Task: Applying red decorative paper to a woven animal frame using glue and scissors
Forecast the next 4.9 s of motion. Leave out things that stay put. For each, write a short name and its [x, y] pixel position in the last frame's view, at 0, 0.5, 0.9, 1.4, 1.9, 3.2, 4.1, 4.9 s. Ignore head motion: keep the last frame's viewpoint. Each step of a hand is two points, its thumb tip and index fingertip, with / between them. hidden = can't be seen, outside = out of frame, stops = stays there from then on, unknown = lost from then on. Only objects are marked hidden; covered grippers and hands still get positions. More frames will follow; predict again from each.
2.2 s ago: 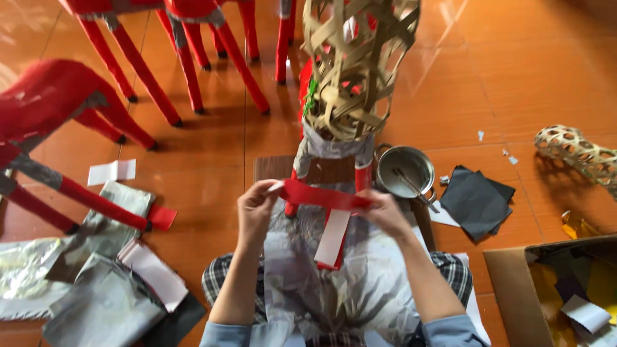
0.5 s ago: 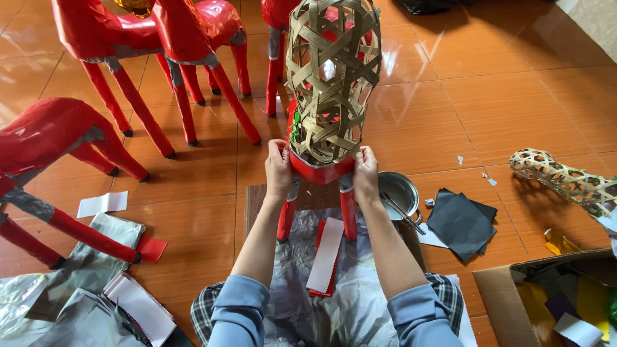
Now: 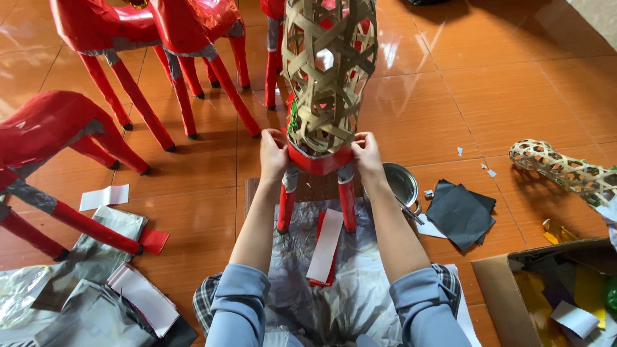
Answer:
woven bamboo horse frame with red legs: [323, 114] [323, 114] [323, 131] [327, 135] [324, 107] stops
red paper strip with white back: [325, 245] [325, 245] [325, 245] [325, 245] [325, 245] [316, 242] [311, 247] [309, 245]
thin glue brush: [409, 211] [409, 211] [409, 211] [409, 211] [409, 211] [376, 211] [308, 232] [323, 261]
left hand: [287, 148]/[279, 135] [293, 147]/[288, 131] [278, 134]/[290, 127] [301, 197]/[290, 179] [288, 215]/[271, 197] [313, 270]/[313, 261] [313, 272]/[313, 264] [306, 266]/[310, 262]
right hand: [350, 147]/[352, 138] [357, 164]/[351, 134] [355, 158]/[349, 129] [339, 195]/[347, 174] [360, 210]/[366, 189] [379, 231]/[378, 227] [335, 255]/[326, 244] [351, 297]/[342, 287]

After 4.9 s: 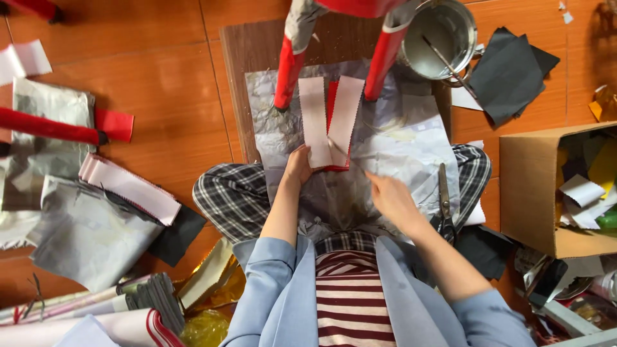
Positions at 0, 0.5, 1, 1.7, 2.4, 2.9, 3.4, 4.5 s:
red paper strip with white back: [314, 121] [313, 124] [309, 123] [354, 109] outside outside outside outside
red paper strip with white back: [344, 118] [344, 118] [344, 118] [344, 118] [344, 118] [344, 118] [344, 118] [356, 109]
thin glue brush: [347, 157] [341, 107] [330, 108] [577, 117] [577, 117] [577, 117] [577, 117] [429, 75]
left hand: [311, 146]/[315, 140] [316, 151]/[315, 143] [302, 160]/[308, 147] [352, 111]/[349, 105] outside outside outside [347, 141]/[329, 132]
right hand: [373, 188]/[361, 176] [349, 140]/[345, 122] [341, 135]/[337, 121] [384, 120]/[382, 106] outside outside outside [427, 101]/[428, 103]

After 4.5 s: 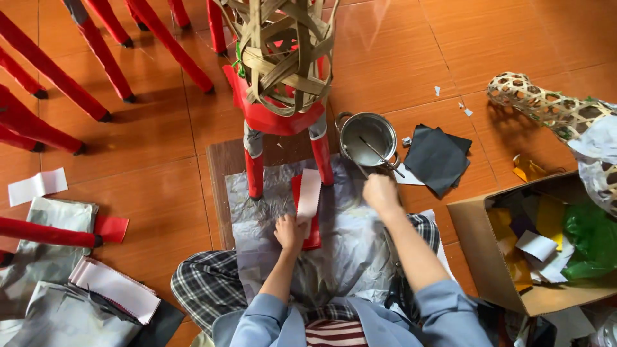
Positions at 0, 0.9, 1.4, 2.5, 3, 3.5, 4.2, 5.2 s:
red paper strip with white back: [308, 198] [282, 210] [275, 214] [276, 211] [277, 211] [277, 212] [277, 211] [281, 186]
thin glue brush: [358, 166] [358, 186] [276, 197] [279, 197] [290, 199] [275, 195] [297, 200] hidden
left hand: [308, 225]/[291, 219] [282, 229]/[280, 228] [284, 235]/[284, 230] [277, 233]/[281, 232] [278, 234]/[281, 233] [276, 233]/[279, 232] [274, 228]/[279, 224] [251, 196]/[254, 182]
right hand: [364, 185]/[367, 186] [359, 207]/[343, 207] [300, 215]/[292, 206] [297, 221]/[289, 208] [310, 230]/[302, 211] [293, 220]/[283, 207] [327, 231]/[314, 220] [326, 162]/[323, 164]

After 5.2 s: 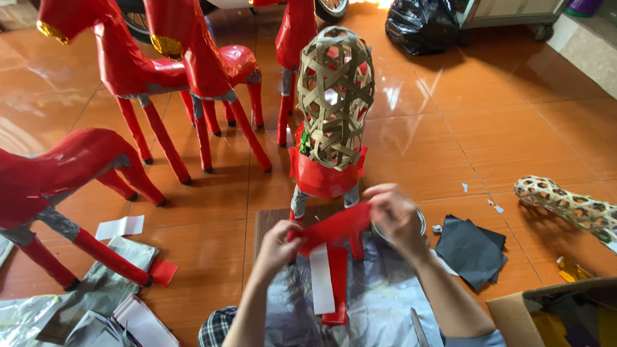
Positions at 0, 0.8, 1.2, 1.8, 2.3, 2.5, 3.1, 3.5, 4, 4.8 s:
red paper strip with white back: [334, 227] [332, 178] [330, 181] [328, 179] [329, 182] [329, 186] [331, 185] [336, 172] stops
red paper strip with white back: [322, 281] [322, 281] [322, 281] [322, 281] [322, 281] [322, 281] [322, 281] [322, 281] [331, 265] [329, 265]
black-handled scissors: [419, 328] [419, 328] [419, 328] [419, 328] [419, 328] [419, 328] [419, 328] [419, 328] [393, 280] hidden
left hand: [304, 242]/[309, 230] [298, 137]/[304, 135] [301, 136]/[305, 136] [296, 138]/[303, 134] [300, 134]/[308, 131] [299, 130]/[307, 133] [284, 134]/[295, 128] [265, 212]/[269, 217] [331, 301]/[321, 295] [330, 301]/[323, 294]
right hand: [369, 211]/[367, 212] [360, 134]/[354, 135] [359, 133]/[353, 135] [354, 138]/[347, 137] [361, 133]/[347, 135] [363, 133]/[356, 131] [376, 133]/[369, 123] [391, 219]/[392, 210] [399, 333]/[390, 308] [449, 266]/[447, 259]

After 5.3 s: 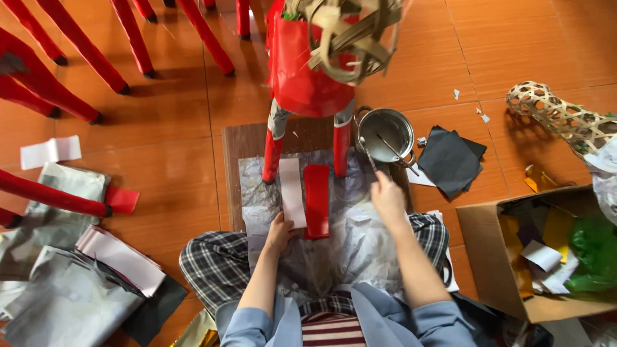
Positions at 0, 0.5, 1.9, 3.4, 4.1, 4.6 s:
red paper strip with white back: [292, 193] [293, 195] [294, 197] [290, 193] [305, 156] [305, 64]
thin glue brush: [369, 159] [361, 194] [319, 235] [341, 176] [386, 154] [386, 154]
left hand: [295, 221]/[292, 210] [296, 218]/[293, 212] [294, 218]/[296, 218] [285, 217]/[291, 211] [289, 151]/[290, 144] outside/[268, 2]
right hand: [377, 183]/[378, 170] [368, 190]/[365, 184] [341, 259]/[333, 247] [352, 206]/[349, 192] [330, 179]/[334, 165] [355, 4]/outside

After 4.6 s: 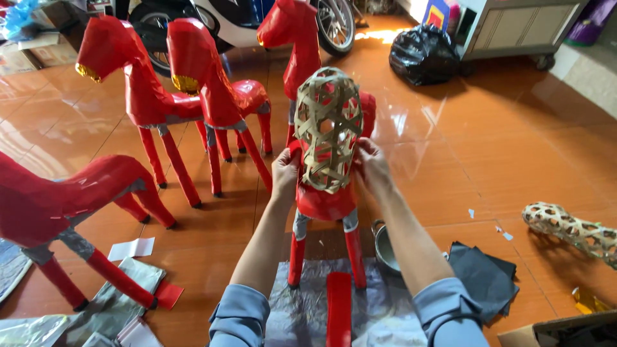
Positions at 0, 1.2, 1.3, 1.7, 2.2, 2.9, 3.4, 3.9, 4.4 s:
red paper strip with white back: [326, 183] [328, 196] [327, 198] [328, 198] [330, 196] [325, 206] [319, 202] stops
left hand: [302, 147]/[304, 150] [302, 157]/[311, 152] [302, 158]/[311, 154] [301, 149]/[313, 147] [296, 144]/[300, 140] [293, 192]/[308, 183] [304, 302]/[300, 305] [335, 326]/[336, 326] [333, 327]/[329, 316]
right hand: [356, 150]/[355, 145] [352, 165]/[343, 163] [355, 158]/[345, 156] [358, 153]/[358, 170] [354, 147]/[353, 144] [355, 186]/[344, 178] [334, 315]/[332, 311] [333, 335]/[333, 328] [370, 297]/[368, 290]

